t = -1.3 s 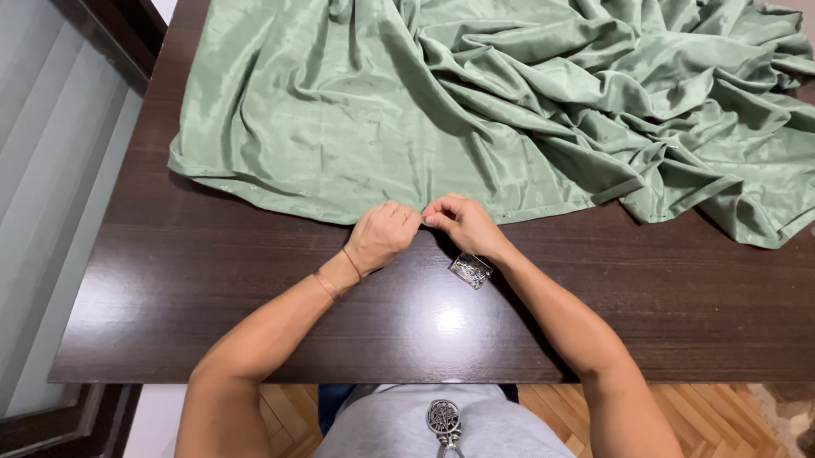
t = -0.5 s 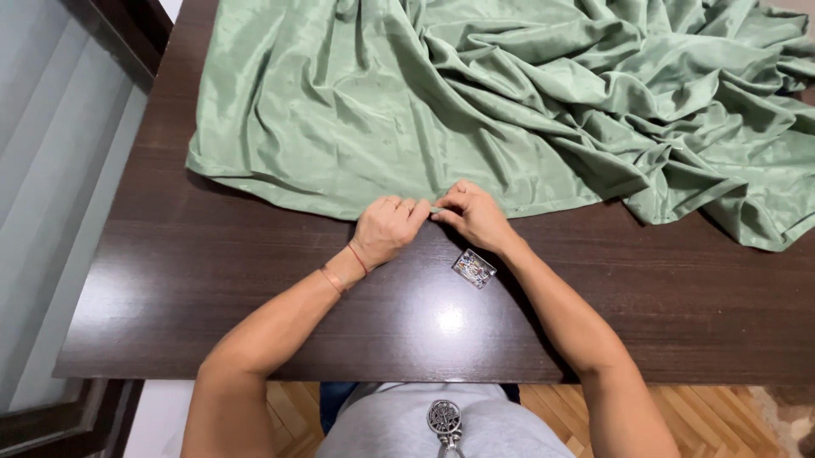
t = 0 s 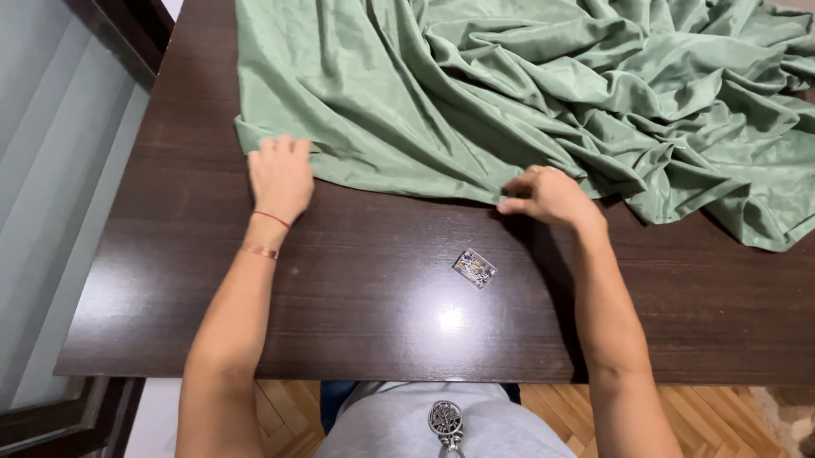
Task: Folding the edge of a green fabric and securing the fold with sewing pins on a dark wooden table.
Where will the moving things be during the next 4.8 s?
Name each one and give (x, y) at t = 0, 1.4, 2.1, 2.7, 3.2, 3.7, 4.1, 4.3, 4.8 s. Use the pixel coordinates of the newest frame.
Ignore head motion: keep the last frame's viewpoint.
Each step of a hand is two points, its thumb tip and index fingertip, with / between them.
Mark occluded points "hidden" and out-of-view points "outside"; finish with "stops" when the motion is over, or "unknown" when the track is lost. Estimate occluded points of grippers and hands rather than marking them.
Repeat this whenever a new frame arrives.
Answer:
green fabric: (503, 104) (504, 112) (490, 114) (484, 118) stops
left hand: (304, 163)/(302, 152) (415, 206)/(401, 193) (414, 198)/(390, 187) (401, 217)/(395, 211) (398, 207)/(403, 205) (400, 226)/(400, 211) (404, 224)/(401, 217) (405, 220)/(402, 220) (397, 214)/(397, 212)
right hand: (502, 207)/(508, 191) (470, 181)/(474, 152) (484, 197)/(477, 184) (480, 234)/(477, 218) (481, 225)/(481, 214) (486, 228)/(482, 212) (475, 225)/(474, 217) stops

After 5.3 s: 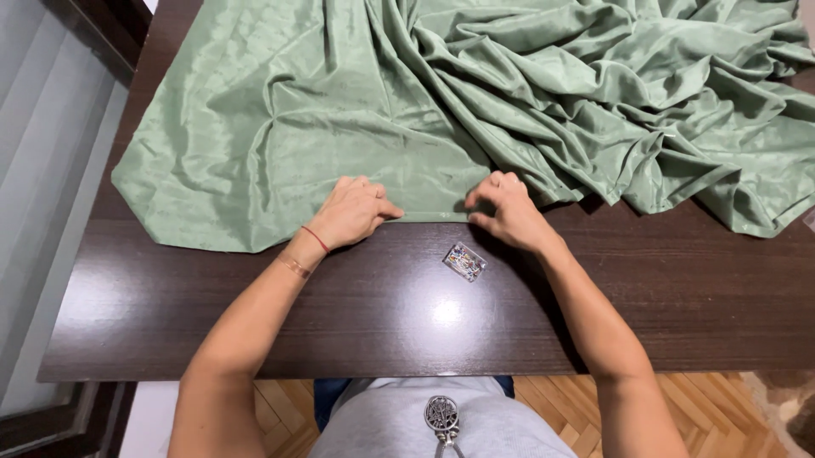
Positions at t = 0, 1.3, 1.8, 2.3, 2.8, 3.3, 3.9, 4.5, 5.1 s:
sewing pin: hidden hidden (437, 218) (418, 205) (416, 211) (416, 211) (417, 213) hidden hidden
left hand: (384, 217)/(395, 217) (402, 222)/(393, 218) (400, 216)/(396, 219) (400, 214)/(397, 217) (401, 208)/(395, 214) (410, 210)/(396, 216) (409, 205)/(395, 215) (361, 227)/(350, 210) (376, 224)/(372, 203)
right hand: (471, 222)/(471, 206) (444, 214)/(443, 213) (448, 228)/(440, 221) (423, 205)/(427, 190) (418, 214)/(424, 207) (418, 212)/(426, 208) (419, 217)/(426, 201) (440, 204)/(439, 183) (436, 214)/(434, 204)

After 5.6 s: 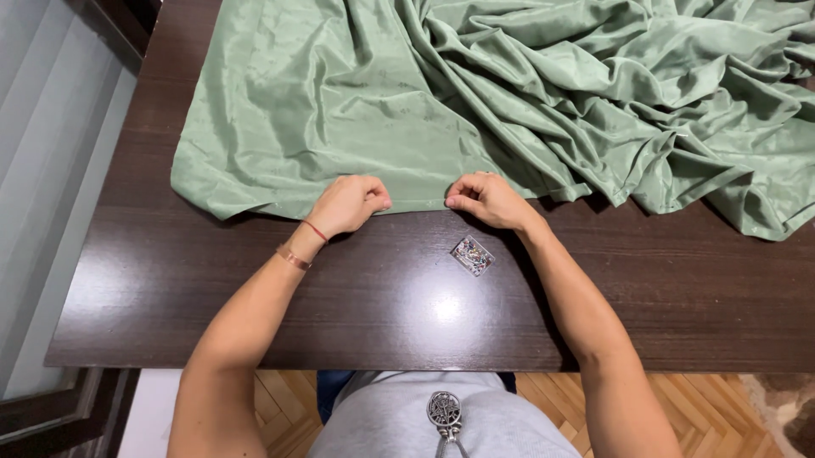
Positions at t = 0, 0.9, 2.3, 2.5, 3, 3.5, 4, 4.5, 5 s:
left hand: (388, 204)/(386, 204) (398, 211)/(389, 211) (391, 210)/(390, 210) (393, 210)/(391, 213) (393, 219)/(385, 220) (394, 216)/(393, 219) (402, 202)/(395, 203) (402, 204)/(391, 213) (402, 200)/(392, 210)
right hand: (446, 204)/(448, 199) (446, 216)/(451, 207) (438, 263)/(444, 259) (435, 269)/(438, 266) (428, 259)/(429, 258) (414, 198)/(415, 195) (419, 203)/(420, 201) (418, 204)/(420, 203) (414, 204)/(416, 189)

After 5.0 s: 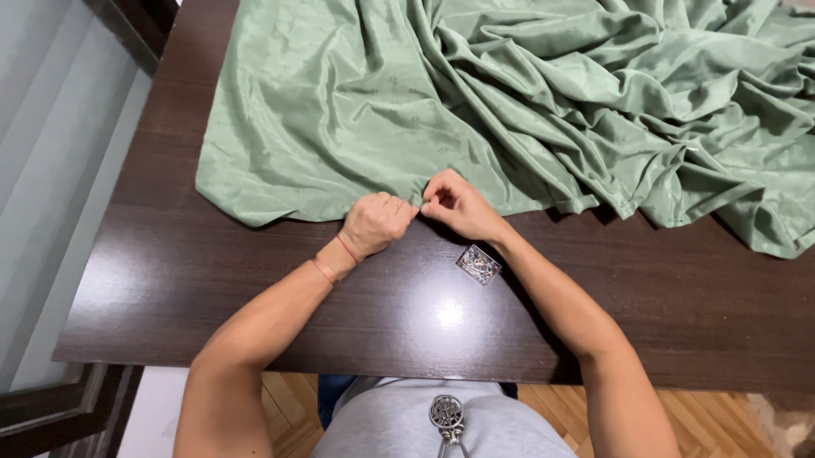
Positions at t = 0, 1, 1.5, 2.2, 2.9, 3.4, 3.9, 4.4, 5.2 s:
green fabric: (502, 111) (519, 108) (504, 118) (533, 113) stops
left hand: (411, 206)/(400, 215) (270, 198)/(282, 202) (280, 218)/(271, 191) (412, 201)/(412, 169) (412, 216)/(405, 209) (410, 207)/(397, 213) (410, 212)/(411, 217) (409, 209)/(412, 215) (417, 221)/(413, 228)
right hand: (422, 210)/(425, 195) (493, 212)/(484, 205) (432, 227)/(425, 207) (492, 220)/(489, 205) (462, 211)/(461, 203) (461, 211)/(464, 205) (469, 212)/(464, 205) (472, 263)/(475, 257) (473, 258)/(467, 249)

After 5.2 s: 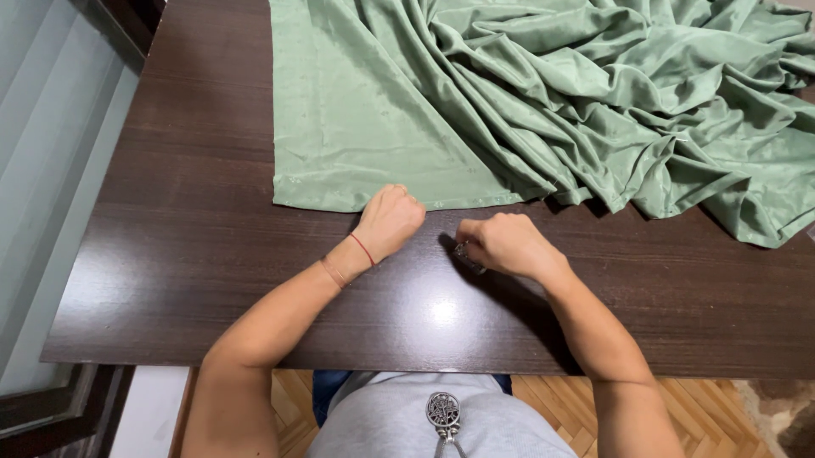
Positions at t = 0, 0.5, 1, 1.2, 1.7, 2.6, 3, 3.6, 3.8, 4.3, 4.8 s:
sewing pin: hidden (427, 194) (436, 211) (441, 221) (427, 193) (426, 199) (428, 200) (423, 204) hidden hidden hidden
left hand: (413, 216)/(409, 223) (411, 206)/(407, 207) (408, 211)/(408, 213) (411, 213)/(408, 211) (415, 209)/(413, 213) (423, 208)/(408, 211) (416, 201)/(405, 208) (415, 204)/(400, 213) (386, 203)/(377, 204) (348, 219)/(339, 203) (346, 214)/(346, 197)
right hand: (471, 251)/(465, 242) (431, 193)/(434, 193) (437, 215)/(439, 209) (440, 227)/(441, 217) (431, 191)/(435, 191) (428, 200)/(430, 198) (428, 202)/(431, 199) (426, 207)/(432, 197) (441, 209)/(450, 198) (442, 206)/(446, 188) (428, 204)/(429, 192)

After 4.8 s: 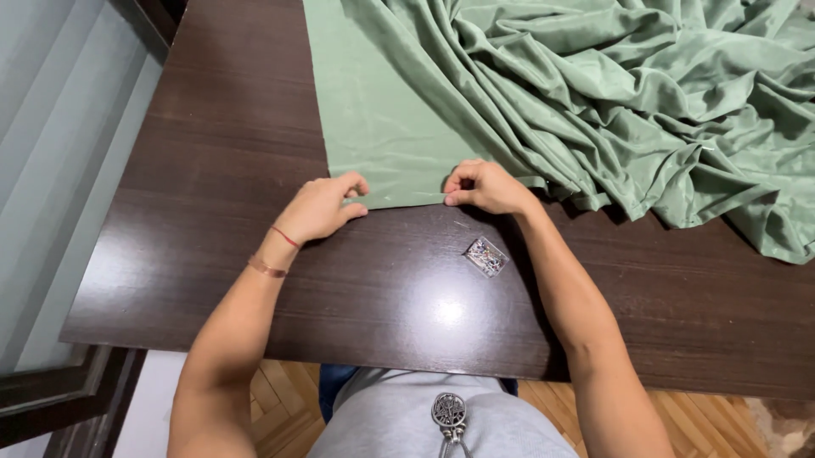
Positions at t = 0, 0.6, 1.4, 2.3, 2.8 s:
right hand: (445, 203)/(446, 192) (459, 200)/(457, 186) stops

